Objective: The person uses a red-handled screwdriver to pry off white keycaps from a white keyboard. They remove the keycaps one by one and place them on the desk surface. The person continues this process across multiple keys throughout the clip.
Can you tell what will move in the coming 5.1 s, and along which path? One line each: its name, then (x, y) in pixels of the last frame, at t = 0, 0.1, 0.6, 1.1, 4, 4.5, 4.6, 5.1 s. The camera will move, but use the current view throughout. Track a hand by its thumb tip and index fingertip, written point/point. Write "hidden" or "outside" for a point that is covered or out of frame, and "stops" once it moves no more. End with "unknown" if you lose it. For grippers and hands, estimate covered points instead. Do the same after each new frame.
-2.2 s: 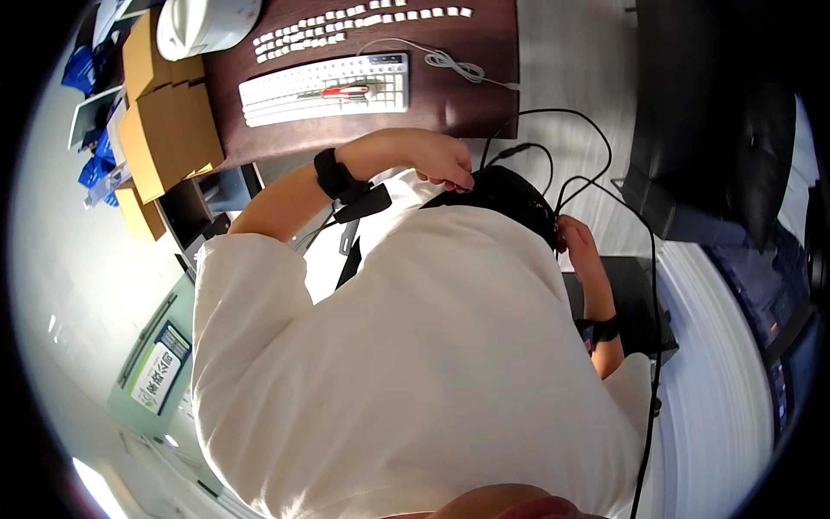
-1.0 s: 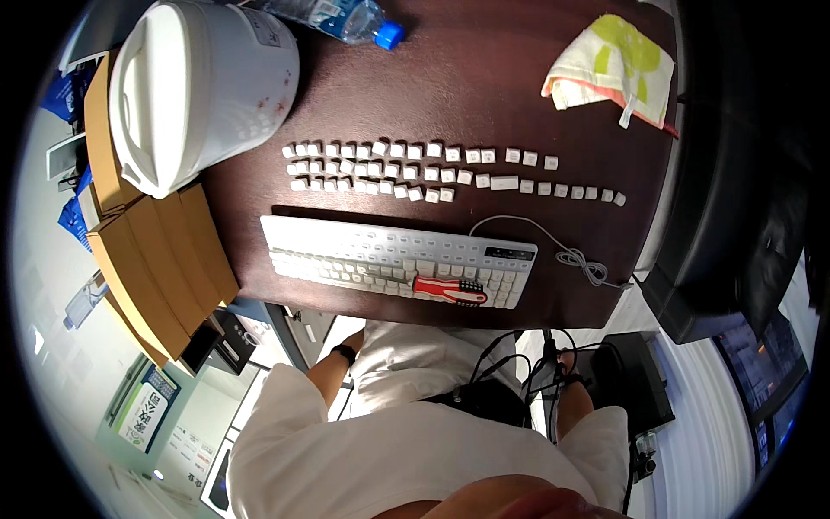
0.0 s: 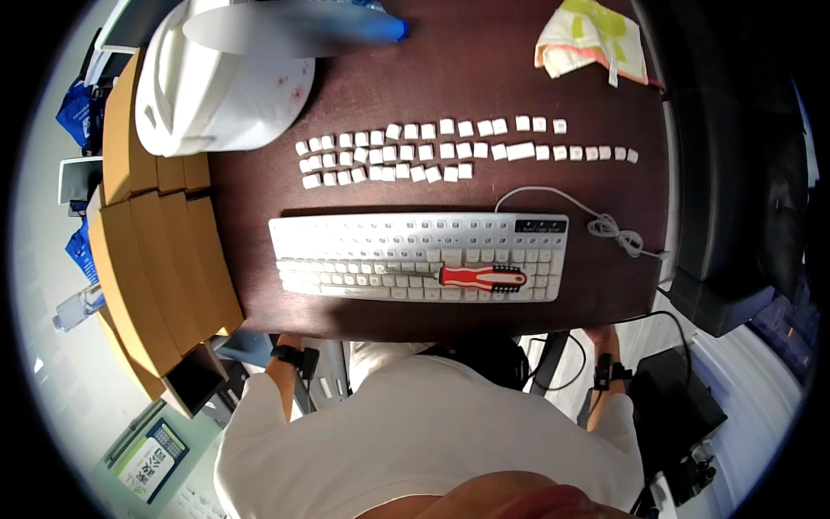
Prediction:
left hand: (306, 320)/(303, 318) (308, 312)/(310, 315) (316, 271)/(332, 277) (322, 296)/(323, 291) outside outside outside outside/(217, 515)
right hand: (601, 302)/(585, 295) (607, 291)/(591, 284) (579, 284)/(569, 278) (582, 292)/(577, 287) unknown

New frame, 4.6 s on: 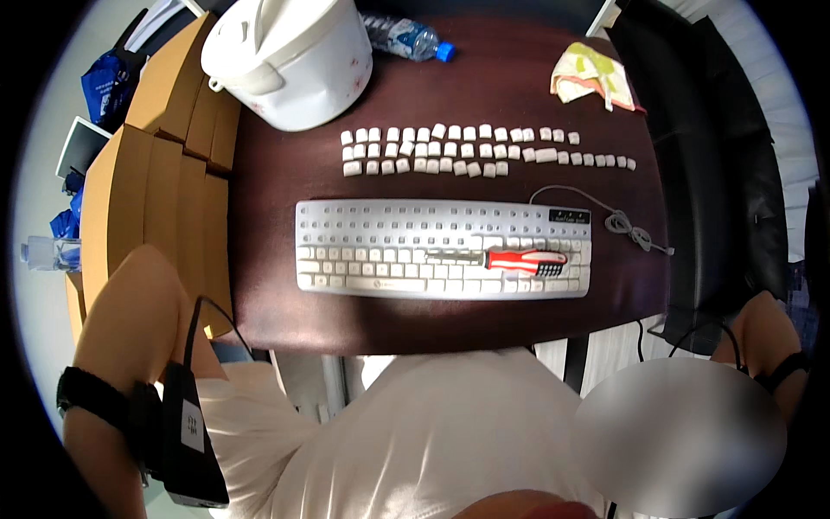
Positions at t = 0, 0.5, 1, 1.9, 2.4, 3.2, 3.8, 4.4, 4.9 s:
red-handled screwdriver: (503, 259) (503, 259) (503, 259) (503, 259) (503, 259) (503, 259) (503, 259) (500, 257) (553, 267)
small white keycap: hidden hidden (539, 174) (531, 175) (542, 181) (533, 184) (518, 165) stops

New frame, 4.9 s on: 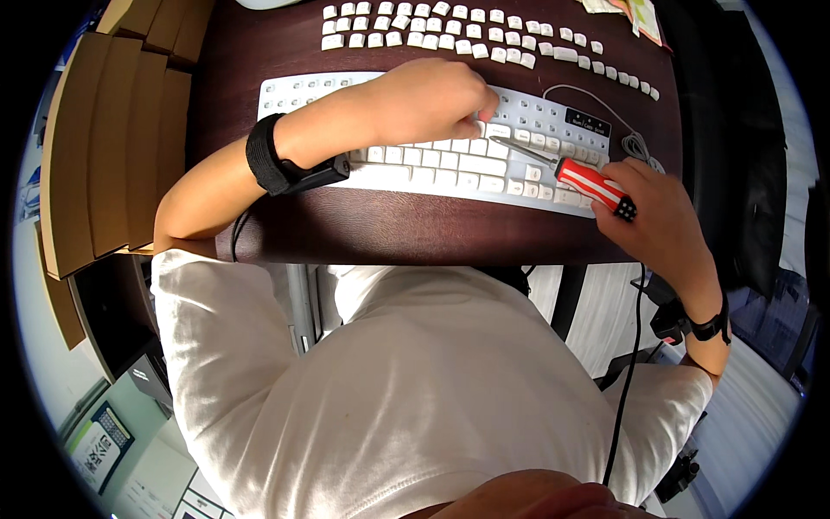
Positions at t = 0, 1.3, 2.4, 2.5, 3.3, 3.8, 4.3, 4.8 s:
red-handled screwdriver: (572, 173) (550, 191) (630, 196) (630, 196) (588, 187) (572, 200) (565, 211) (552, 213)
small white keycap: (480, 128) (478, 127) (535, 68) (536, 69) (545, 65) stops
left hand: (472, 129)/(477, 115) (475, 128)/(466, 109) (532, 65)/(527, 52) (533, 66)/(528, 52) (492, 150)/(492, 122) (494, 156)/(495, 119) stops
right hand: (603, 205)/(603, 179) (566, 225)/(574, 203) (634, 228)/(642, 213) (634, 227)/(642, 213) (610, 217)/(614, 193) (591, 232)/(605, 210) (578, 246)/(589, 221) (559, 247)/(565, 233)

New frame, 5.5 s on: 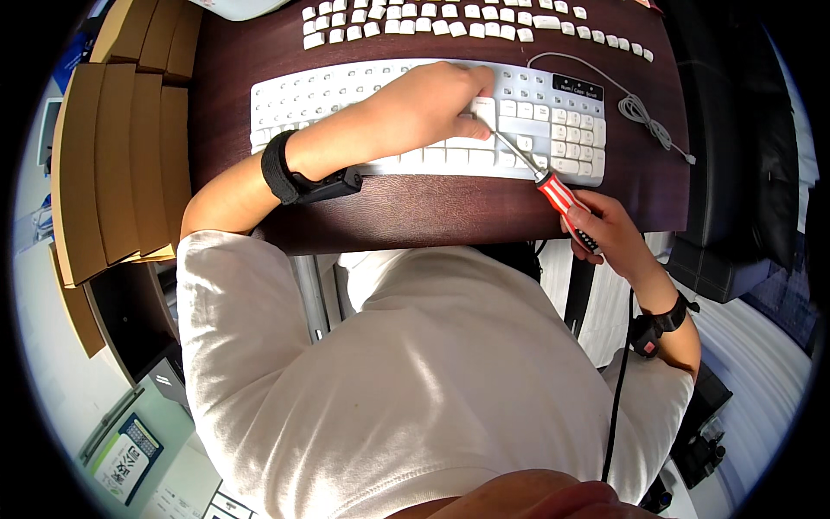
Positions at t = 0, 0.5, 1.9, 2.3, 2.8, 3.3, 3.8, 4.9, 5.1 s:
red-handled screwdriver: (551, 187) (580, 168) (587, 138) (637, 138) (608, 76) (627, 96) (598, 70) (565, 43) (564, 44)
large white Enter keycap: (484, 112) (484, 112) (533, 74) (544, 85) (505, 61) (510, 72) (569, 85) (555, 46) (554, 42)
left hand: (486, 128)/(486, 94) (486, 133)/(481, 98) (487, 108)/(489, 78) (524, 87)/(537, 73) (497, 63)/(486, 59) (507, 71)/(493, 85) (572, 63)/(540, 93) (433, 133)/(419, 131) (421, 143)/(411, 138)
right hand: (567, 212)/(565, 224) (606, 198)/(612, 175) (616, 163)/(613, 137) (653, 165)/(652, 141) (612, 96)/(608, 98) (614, 116)/(607, 107) (575, 81)/(576, 91) (554, 55)/(573, 54) (553, 52)/(574, 50)

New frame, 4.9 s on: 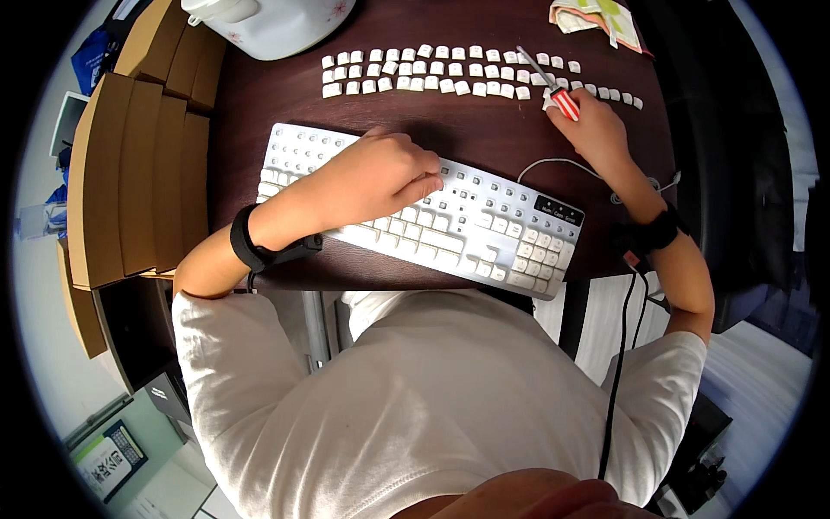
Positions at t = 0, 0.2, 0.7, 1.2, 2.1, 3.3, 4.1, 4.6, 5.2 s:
red-handled screwdriver: (560, 96) (559, 97) (560, 99) (561, 99) (566, 95) (582, 102) (592, 213) (564, 210) (543, 214)
white keyboard: (423, 208) (423, 208) (423, 208) (423, 208) (423, 208) (424, 207) (432, 181) stops
left hand: (437, 186)/(424, 183) (426, 194)/(417, 189) (425, 209)/(419, 196) (426, 224)/(427, 192) (425, 216)/(429, 188) (409, 263)/(451, 184) (452, 214)/(454, 144) (488, 185)/(491, 155) (488, 187)/(494, 163)
right hand: (550, 108)/(568, 106) (549, 105)/(568, 101) (548, 107)/(566, 101) (549, 108)/(566, 103) (552, 103)/(565, 105) (566, 110)/(584, 107) (606, 231)/(607, 208) (585, 228)/(597, 214) (576, 261)/(574, 229)

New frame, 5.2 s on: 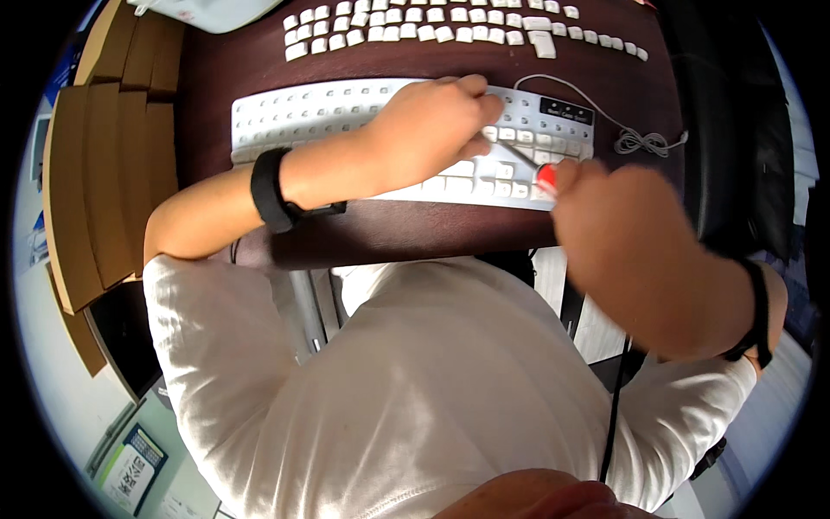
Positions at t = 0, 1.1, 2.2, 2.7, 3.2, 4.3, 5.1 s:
red-handled screwdriver: (546, 174) (566, 99) (569, 89) (573, 97) (569, 93) (569, 91) (563, 76)
right hand: (585, 227)/(583, 191) (597, 94)/(608, 71) (591, 91)/(589, 90) (593, 102)/(588, 102) (588, 96)/(589, 100) (590, 96)/(588, 95) (561, 68)/(587, 70)

